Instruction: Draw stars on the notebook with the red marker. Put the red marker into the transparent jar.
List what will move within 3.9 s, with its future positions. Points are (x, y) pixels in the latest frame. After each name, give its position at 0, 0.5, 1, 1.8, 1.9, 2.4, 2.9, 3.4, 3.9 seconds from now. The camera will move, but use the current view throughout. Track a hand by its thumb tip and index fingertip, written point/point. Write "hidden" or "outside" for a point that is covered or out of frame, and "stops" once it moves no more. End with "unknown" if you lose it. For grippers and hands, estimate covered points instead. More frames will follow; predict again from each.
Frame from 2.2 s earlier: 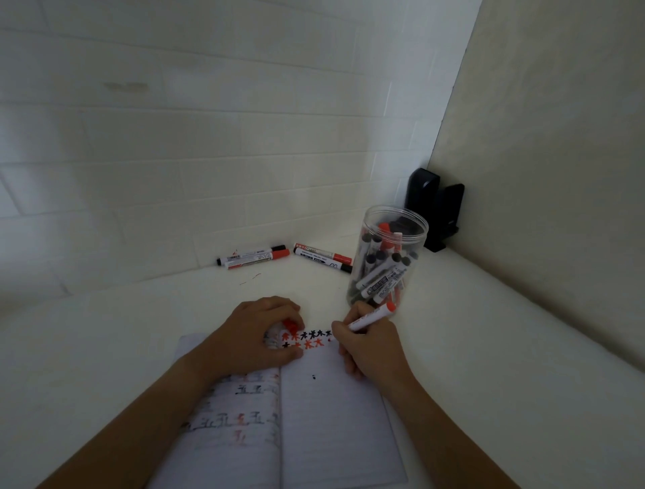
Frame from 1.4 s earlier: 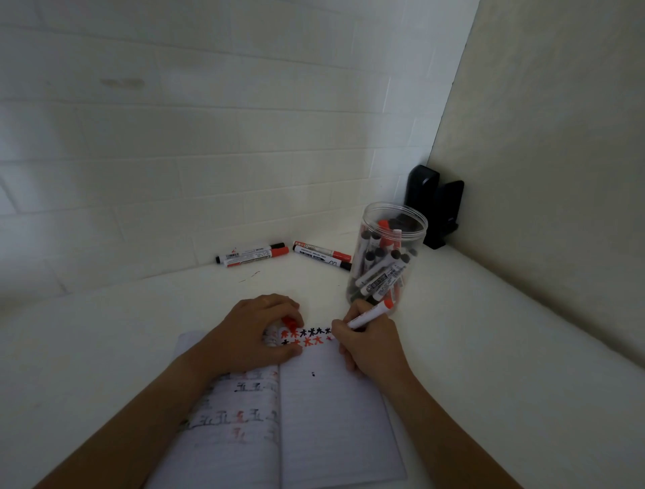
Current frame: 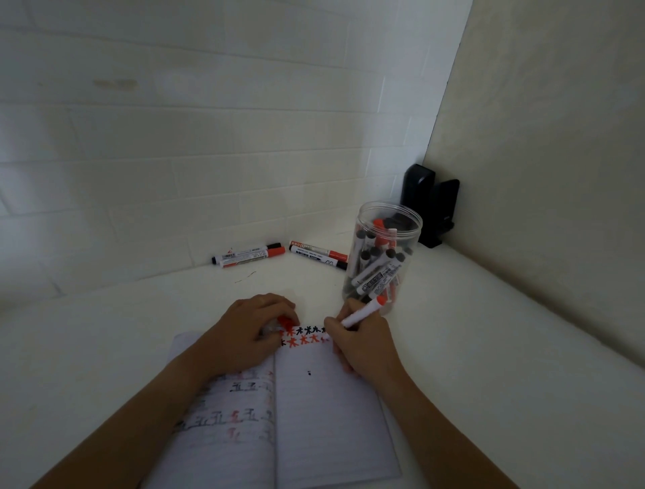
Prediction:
red marker with white barrel: (362, 314) (335, 325) (324, 324) (328, 330) (331, 332) (344, 336) (344, 336) (348, 269) (410, 185)
red marker with printed label: (253, 257) (253, 257) (253, 257) (253, 257) (253, 257) (253, 257) (258, 267) (288, 303) (296, 300)
left hand: (280, 334)/(298, 322) (279, 314)/(289, 308) (288, 321)/(298, 315) (287, 309)/(288, 325) (282, 306)/(288, 321) (265, 300)/(268, 290) (244, 287)/(247, 277) (265, 309)/(271, 307) (269, 306)/(279, 302)
right hand: (332, 320)/(345, 334) (316, 312)/(309, 312) (306, 316)/(319, 322) (284, 327)/(300, 335) (281, 326)/(309, 339) (294, 321)/(324, 346) (295, 319)/(324, 342) (318, 251)/(326, 282) (410, 161)/(411, 174)

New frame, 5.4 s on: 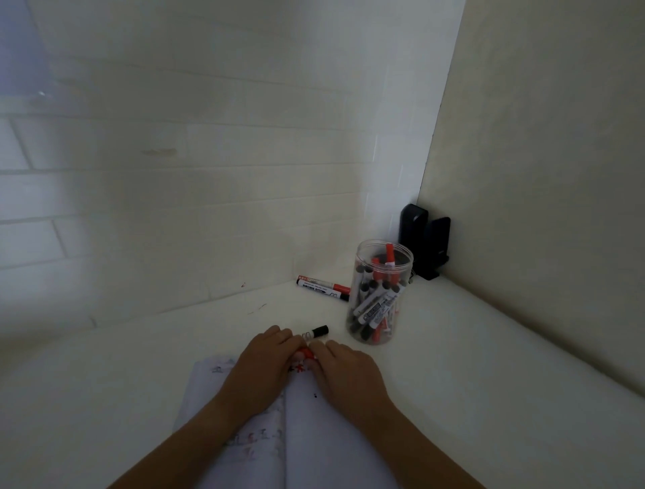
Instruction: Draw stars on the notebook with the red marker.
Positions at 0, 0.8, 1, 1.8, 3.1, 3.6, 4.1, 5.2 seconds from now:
red marker with printed label: (321, 358) (345, 335) (346, 345) (373, 342) (371, 342) (369, 341) (365, 342) (329, 358)
left hand: (296, 350)/(302, 353) (298, 345)/(298, 340) (297, 345)/(298, 340) (298, 353)/(295, 349) (297, 351)/(294, 347) (296, 351)/(295, 348) (299, 347)/(299, 340) (304, 351)/(310, 347)
right hand: (309, 360)/(309, 349) (341, 340)/(327, 328) (360, 337)/(340, 317) (350, 346)/(352, 360) (348, 352)/(354, 360) (345, 350)/(351, 359) (351, 336)/(346, 351) (328, 356)/(320, 347)

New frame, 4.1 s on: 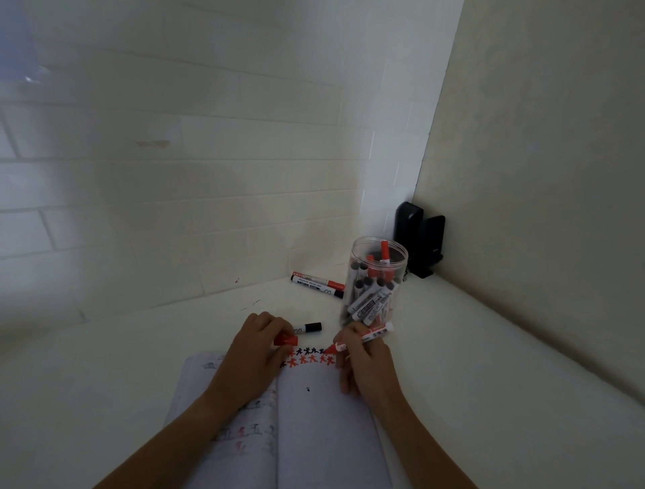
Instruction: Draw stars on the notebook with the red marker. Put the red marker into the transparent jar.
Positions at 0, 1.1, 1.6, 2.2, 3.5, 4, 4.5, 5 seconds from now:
red marker with printed label: (359, 339) (323, 355) (336, 361) (358, 321) (380, 251) (385, 251) hidden hidden
black whiteboard marker: (294, 330) (294, 330) (290, 335) (294, 340) (300, 335) (298, 337) (303, 343) (325, 346)
left hand: (292, 343)/(293, 336) (297, 347)/(304, 343) (268, 337)/(273, 336) (281, 338)/(281, 342) (284, 331)/(287, 334) (282, 335)/(287, 336) (297, 343)/(299, 338) (286, 337)/(292, 335)
right hand: (345, 333)/(340, 348) (322, 353)/(314, 344) (310, 353)/(319, 362) (320, 301)/(345, 333) (371, 243)/(383, 265) (372, 256)/(375, 258) (317, 326)/(319, 329) (309, 349)/(304, 346)

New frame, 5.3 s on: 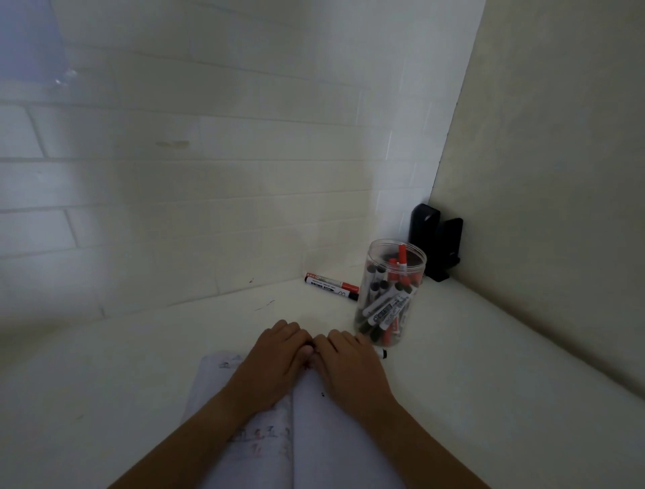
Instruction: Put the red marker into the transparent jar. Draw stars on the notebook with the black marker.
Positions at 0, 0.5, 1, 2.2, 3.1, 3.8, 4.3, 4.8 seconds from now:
black whiteboard marker: (346, 350) (340, 356) (353, 343) (390, 334) (388, 334) (387, 334) (376, 340) (351, 354)
left hand: (312, 342)/(310, 352) (308, 339)/(300, 354) (298, 343)/(297, 343) (300, 349)/(297, 343) (300, 349)/(297, 343) (300, 348)/(298, 344) (306, 346)/(308, 339) (307, 349)/(316, 345)
right hand: (315, 349)/(320, 351) (309, 357)/(316, 353) (344, 348)/(330, 323) (363, 344)/(370, 359) (363, 351)/(378, 359) (359, 344)/(370, 355) (342, 337)/(353, 344) (324, 346)/(326, 348)

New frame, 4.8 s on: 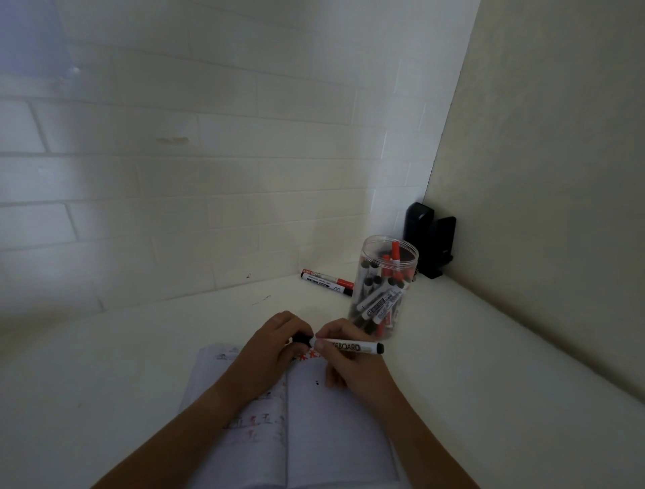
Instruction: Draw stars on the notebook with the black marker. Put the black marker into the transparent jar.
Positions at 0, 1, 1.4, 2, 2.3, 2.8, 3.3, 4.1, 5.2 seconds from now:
black whiteboard marker: (345, 346) (326, 351) (346, 360) (362, 367) (337, 335) (398, 218) (383, 258) (390, 254) hidden
black whiteboard marker: (326, 283) (326, 283) (326, 283) (326, 283) (326, 283) (326, 283) (326, 283) (326, 283) (316, 302)
red marker with printed label: (329, 277) (329, 277) (329, 277) (329, 277) (329, 277) (329, 277) (329, 277) (329, 277) (311, 296)
left hand: (302, 341)/(311, 337) (300, 344)/(309, 332) (298, 340)/(306, 333) (288, 340)/(298, 340) (292, 338)/(300, 339) (294, 341)/(299, 337) (295, 343)/(299, 337) (296, 340)/(301, 336) (302, 299)/(302, 292)
right hand: (318, 338)/(320, 340) (331, 352)/(320, 340) (310, 346)/(323, 361) (312, 344)/(337, 369) (316, 325)/(325, 337) (417, 196)/(418, 208) (376, 239)/(379, 245) (326, 330)/(324, 324) (336, 335)/(330, 336)

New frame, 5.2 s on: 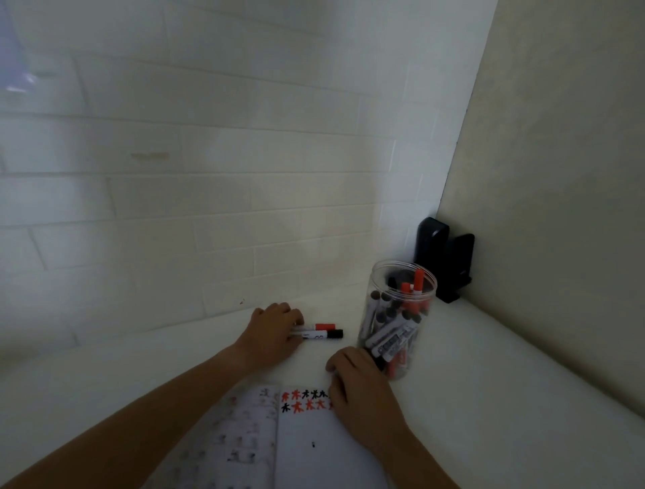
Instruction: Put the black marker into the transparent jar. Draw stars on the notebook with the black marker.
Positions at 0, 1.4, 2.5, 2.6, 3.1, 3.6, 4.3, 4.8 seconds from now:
black whiteboard marker: (315, 334) (316, 364) (338, 399) (339, 400) (348, 398) (356, 398) (340, 379) (383, 373)
red marker with printed label: (310, 327) hidden (305, 345) stops
left hand: (300, 330)/(300, 320) (313, 367)/(313, 363) (308, 380)/(306, 388) (307, 378)/(304, 388) (304, 373)/(301, 383) (299, 373)/(297, 375) (303, 390)/(314, 361) (309, 396)/(314, 361)
right hand: (337, 377)/(330, 377) (313, 357)/(315, 344) (308, 396)/(317, 391) (308, 395)/(317, 392) (316, 399)/(314, 387) (332, 386)/(330, 360) (346, 380)/(343, 367) (365, 371)/(349, 375)

